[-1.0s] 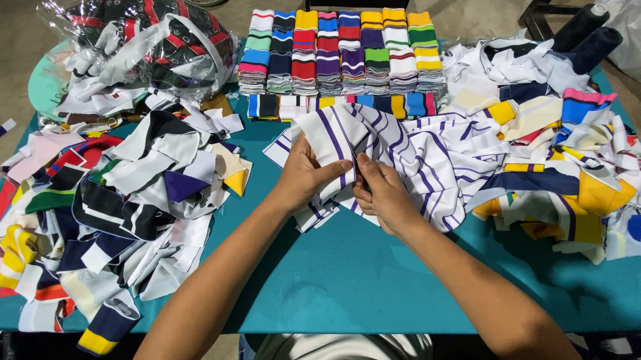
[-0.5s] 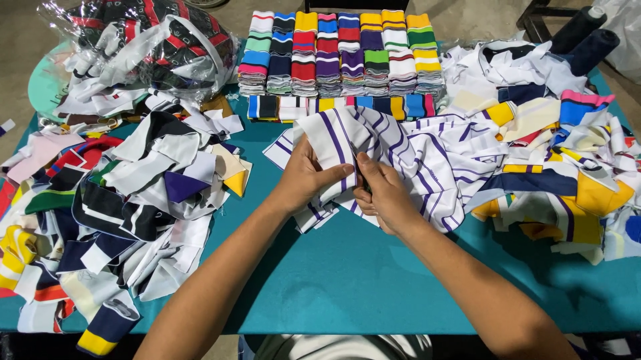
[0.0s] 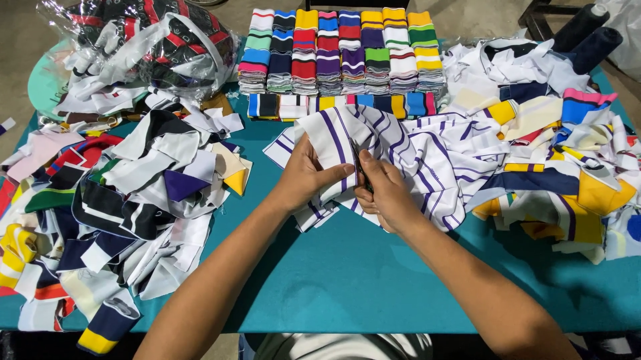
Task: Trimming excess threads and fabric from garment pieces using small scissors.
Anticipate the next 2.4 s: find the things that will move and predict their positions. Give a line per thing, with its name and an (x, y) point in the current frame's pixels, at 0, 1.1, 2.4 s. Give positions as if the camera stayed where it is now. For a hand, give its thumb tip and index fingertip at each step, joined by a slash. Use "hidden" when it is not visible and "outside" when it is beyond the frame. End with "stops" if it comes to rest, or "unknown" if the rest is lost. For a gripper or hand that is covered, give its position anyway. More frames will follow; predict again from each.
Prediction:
left hand: (351, 168)/(341, 126) (358, 175)/(351, 135) (355, 190)/(354, 138)

